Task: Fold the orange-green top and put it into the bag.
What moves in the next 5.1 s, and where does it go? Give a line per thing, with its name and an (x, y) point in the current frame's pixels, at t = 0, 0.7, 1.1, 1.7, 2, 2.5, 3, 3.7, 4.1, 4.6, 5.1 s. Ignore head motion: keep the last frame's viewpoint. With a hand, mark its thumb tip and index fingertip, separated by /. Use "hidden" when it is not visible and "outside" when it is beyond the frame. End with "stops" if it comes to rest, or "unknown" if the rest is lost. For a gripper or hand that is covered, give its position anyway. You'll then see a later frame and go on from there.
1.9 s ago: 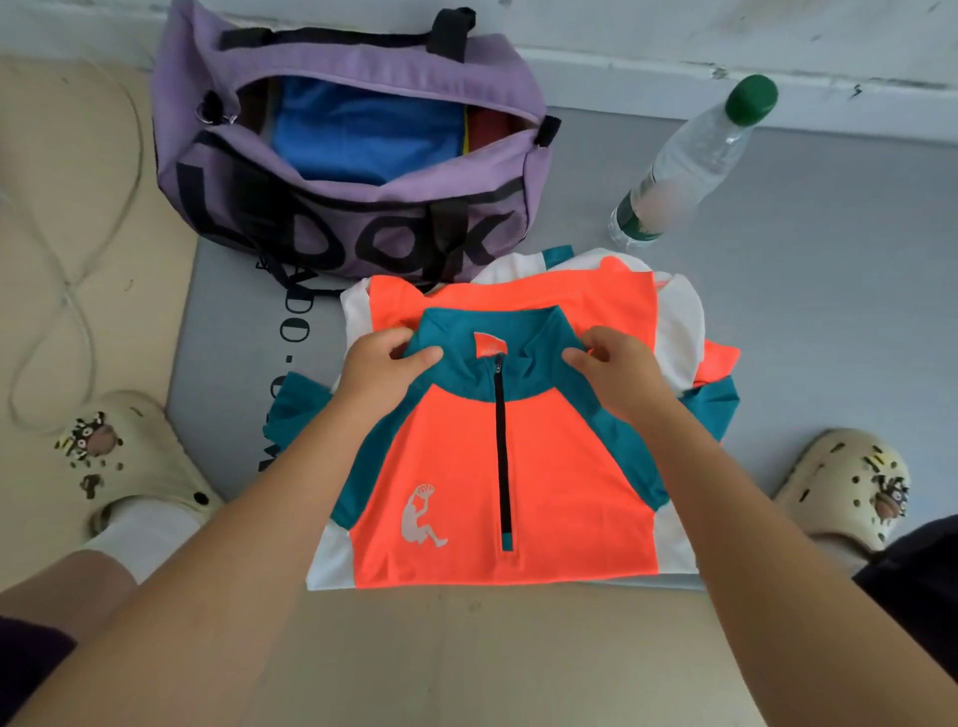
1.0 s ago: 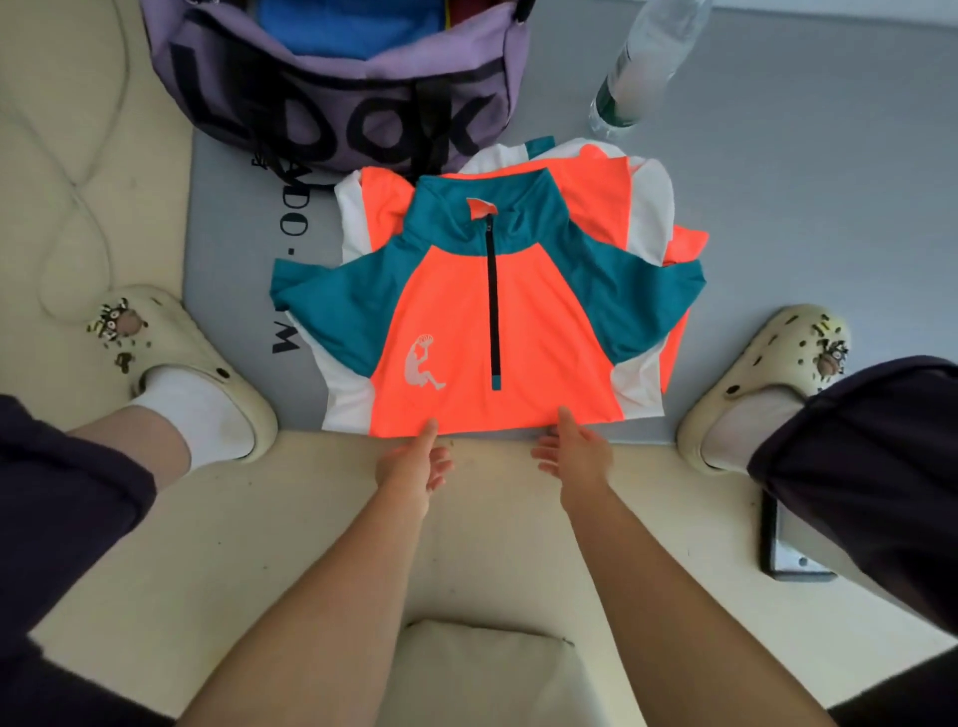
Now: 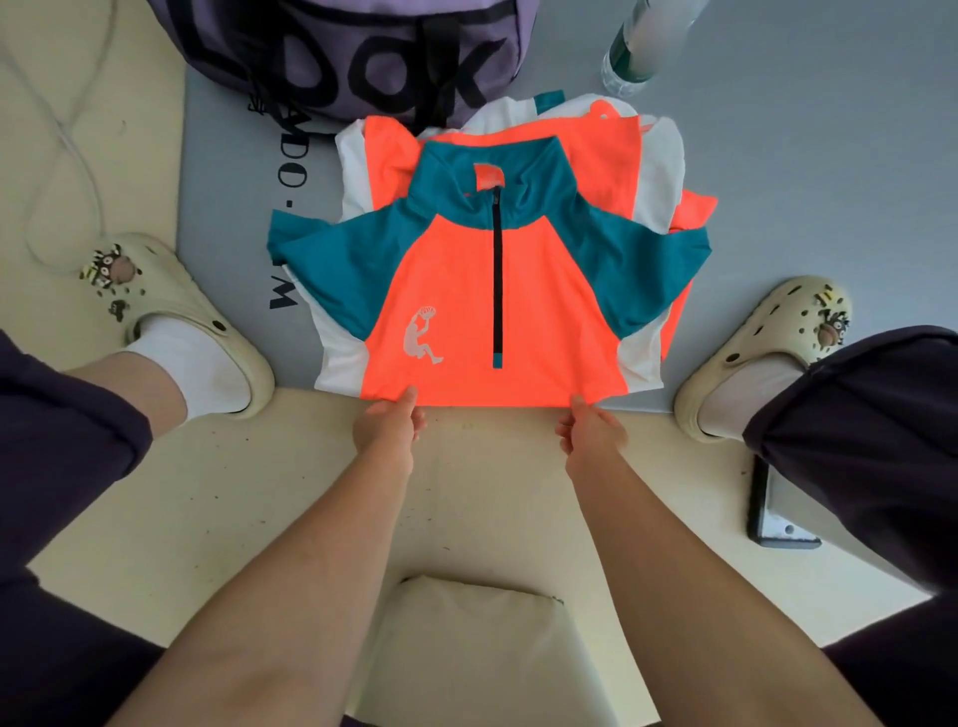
orange top with teal collar and sleeves: (495, 277) (494, 318) (493, 320) (494, 306) (493, 304) (492, 296) (483, 288) (503, 291) (497, 292) stops
left hand: (414, 390)/(413, 411) (424, 227)/(400, 218) (435, 184)/(409, 161) (438, 200)/(412, 204) (427, 221)/(410, 230) (447, 210)/(424, 186) (551, 347)/(540, 277) (670, 342)/(641, 323) (611, 335)/(605, 323) (540, 308)/(549, 311) (523, 331)/(515, 321)
right hand: (572, 399)/(576, 411) (587, 234)/(595, 241) (566, 190)/(593, 175) (569, 202)/(590, 208) (569, 239)/(582, 246) (570, 240)/(611, 246) (691, 312)/(711, 316) (672, 310)/(699, 338) (606, 281)/(602, 316) (635, 278)/(635, 271) (634, 232)/(636, 230)

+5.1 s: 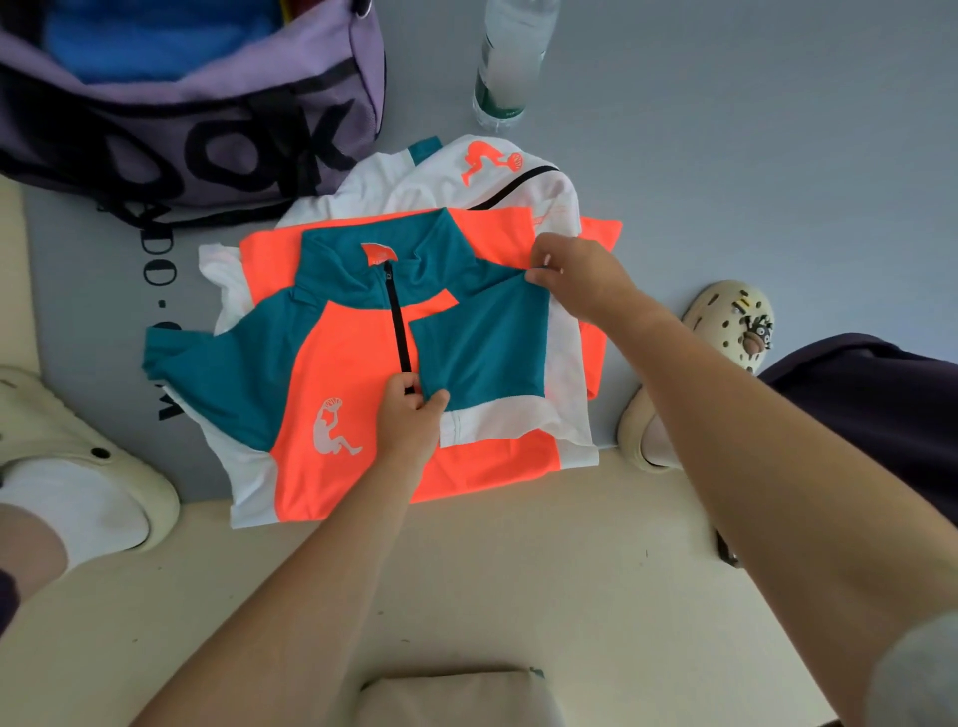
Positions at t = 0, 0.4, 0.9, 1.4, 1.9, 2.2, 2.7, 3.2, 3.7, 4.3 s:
orange top with teal collar and sleeves: (398, 360) (393, 363) (393, 366) (405, 348) (403, 359) (401, 340) (386, 356) (375, 360) (398, 356) (392, 356)
left hand: (443, 393)/(429, 385) (447, 403)/(442, 399) (451, 425)/(441, 426) (440, 381)/(427, 363) (386, 348)/(375, 340) (275, 365)/(243, 333) (175, 393)/(149, 412) (290, 360)/(304, 371) (293, 383)/(265, 371) (250, 319)/(240, 316)
right hand: (534, 272)/(537, 270) (552, 440)/(577, 440) (621, 455)/(612, 453) (537, 406)/(563, 429) (532, 326)/(556, 324) (366, 389)/(377, 343) (363, 380)/(370, 334) (350, 342)/(353, 391) (413, 349)/(420, 348) (404, 331)/(408, 340)

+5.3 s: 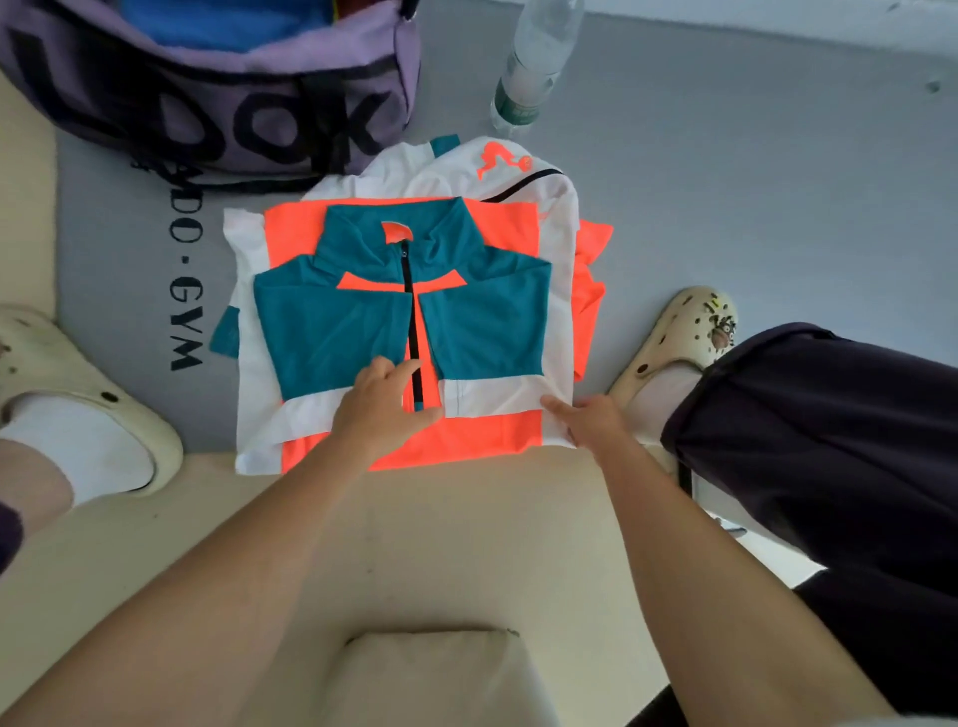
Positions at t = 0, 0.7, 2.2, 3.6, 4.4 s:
orange top with teal collar and sleeves: (404, 330) (405, 329) (307, 358) (391, 350) (413, 321)
left hand: (438, 408)/(417, 362) (543, 377)/(535, 378) (244, 381)/(238, 408) (431, 296)/(445, 292) (355, 269)/(324, 252)
right hand: (540, 399)/(565, 429) (523, 407)/(514, 403) (239, 281)/(262, 276) (436, 324)/(443, 326) (493, 257)/(508, 257)

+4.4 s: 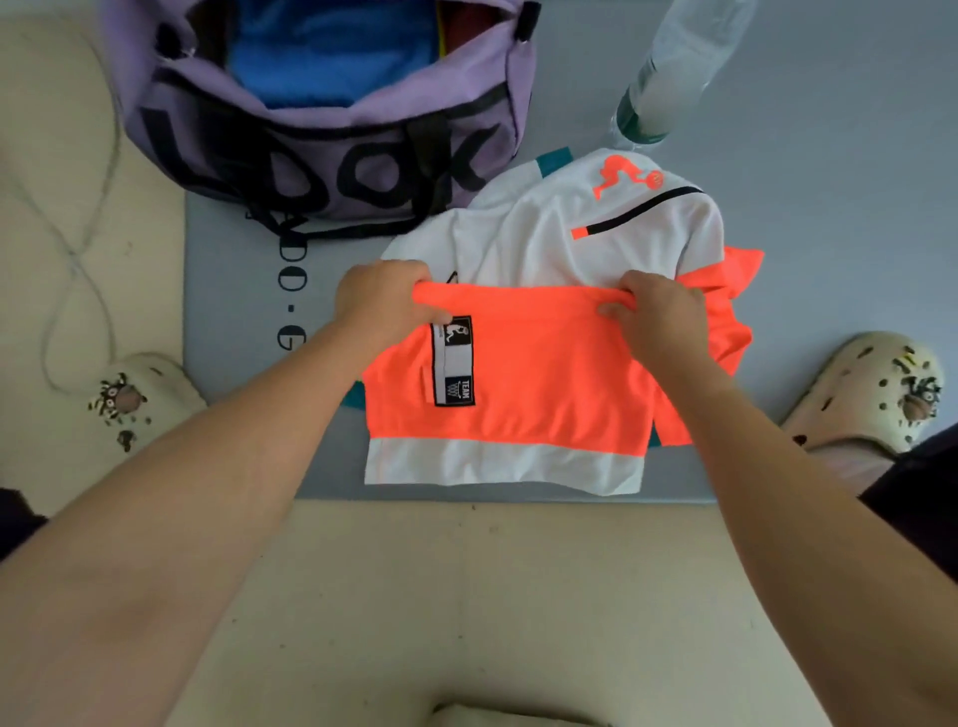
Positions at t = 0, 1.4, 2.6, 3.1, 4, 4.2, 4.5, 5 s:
orange top with teal collar and sleeves: (512, 375) (508, 361) (498, 378) (489, 385) (524, 390) (550, 389) stops
left hand: (452, 319)/(420, 301) (395, 356)/(391, 355) (479, 363)/(477, 309) (433, 443)/(401, 401) (482, 429)/(476, 453) (523, 415)/(501, 448) (535, 421)/(520, 433) (513, 431)/(512, 415)
right hand: (607, 303)/(625, 301) (616, 379)/(618, 374) (559, 458)/(595, 403) (533, 398)/(541, 353) (571, 331)/(611, 350) (593, 344)/(631, 367) (592, 343)/(630, 364) (616, 353)/(617, 349)

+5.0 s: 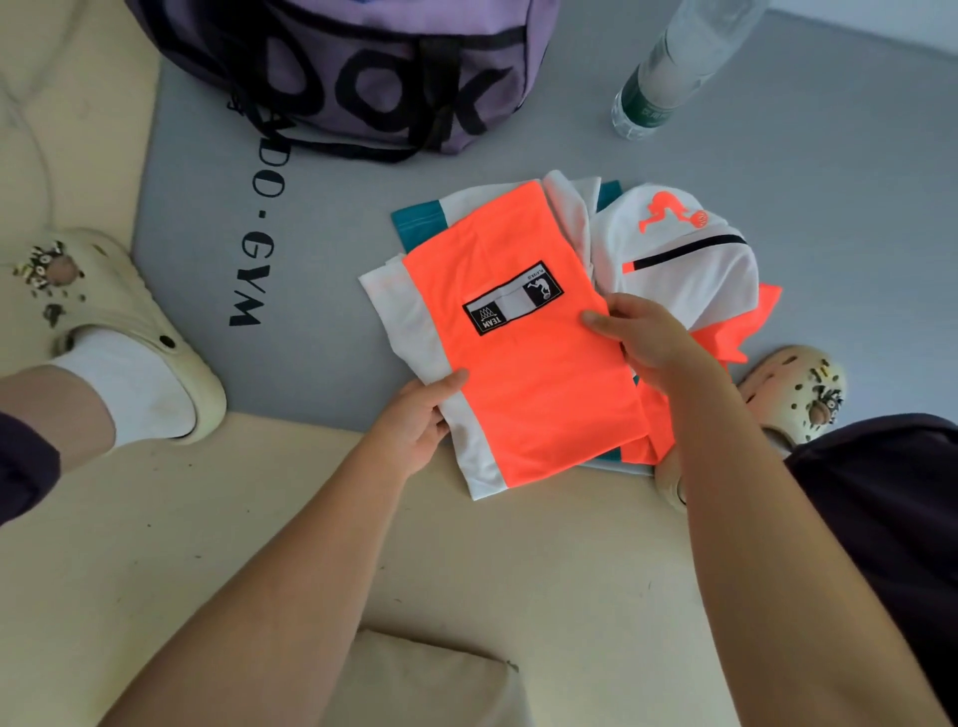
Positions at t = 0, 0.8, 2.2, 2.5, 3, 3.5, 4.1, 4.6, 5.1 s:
orange top with teal collar and sleeves: (509, 342) (411, 304) (404, 286) (428, 266) (430, 270) (430, 269) (429, 268) (419, 254) (423, 270)
left hand: (471, 375)/(471, 362) (349, 300)/(343, 296) (293, 241)/(294, 242) (347, 225)/(341, 215) (310, 258)/(306, 262) (393, 327)/(398, 336) (410, 323)/(424, 339) (345, 277)/(347, 271) (350, 325)/(346, 338)
right hand: (580, 318)/(581, 317) (486, 298)/(485, 291) (506, 230)/(503, 230) (511, 207)/(527, 207) (513, 264)/(536, 264) (507, 324)/(517, 341) (449, 321)/(451, 325) (494, 285)/(493, 284) (501, 308)/(527, 327)

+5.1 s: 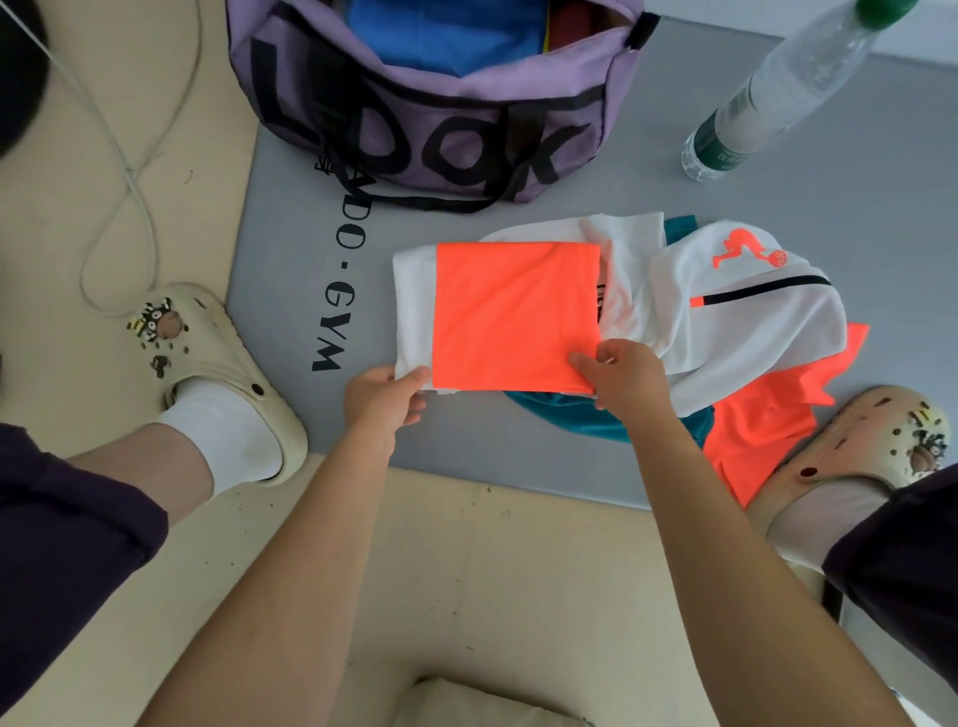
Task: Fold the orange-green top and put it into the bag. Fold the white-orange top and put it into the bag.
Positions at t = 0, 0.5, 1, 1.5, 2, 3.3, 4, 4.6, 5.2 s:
orange top with teal collar and sleeves: (498, 316) (504, 314) (500, 318) (504, 316) (442, 27) outside outside stops
left hand: (427, 370)/(422, 382) (484, 316)/(483, 265) (432, 308)/(402, 331) (460, 319)/(445, 329) (363, 18)/(356, 19) outside (666, 325)/(625, 311) unknown
right hand: (576, 352)/(604, 372) (530, 299)/(557, 252) (565, 314)/(606, 308) (571, 309)/(593, 334) (557, 39)/(549, 54) outside/(585, 34) (686, 360)/(698, 376) unknown

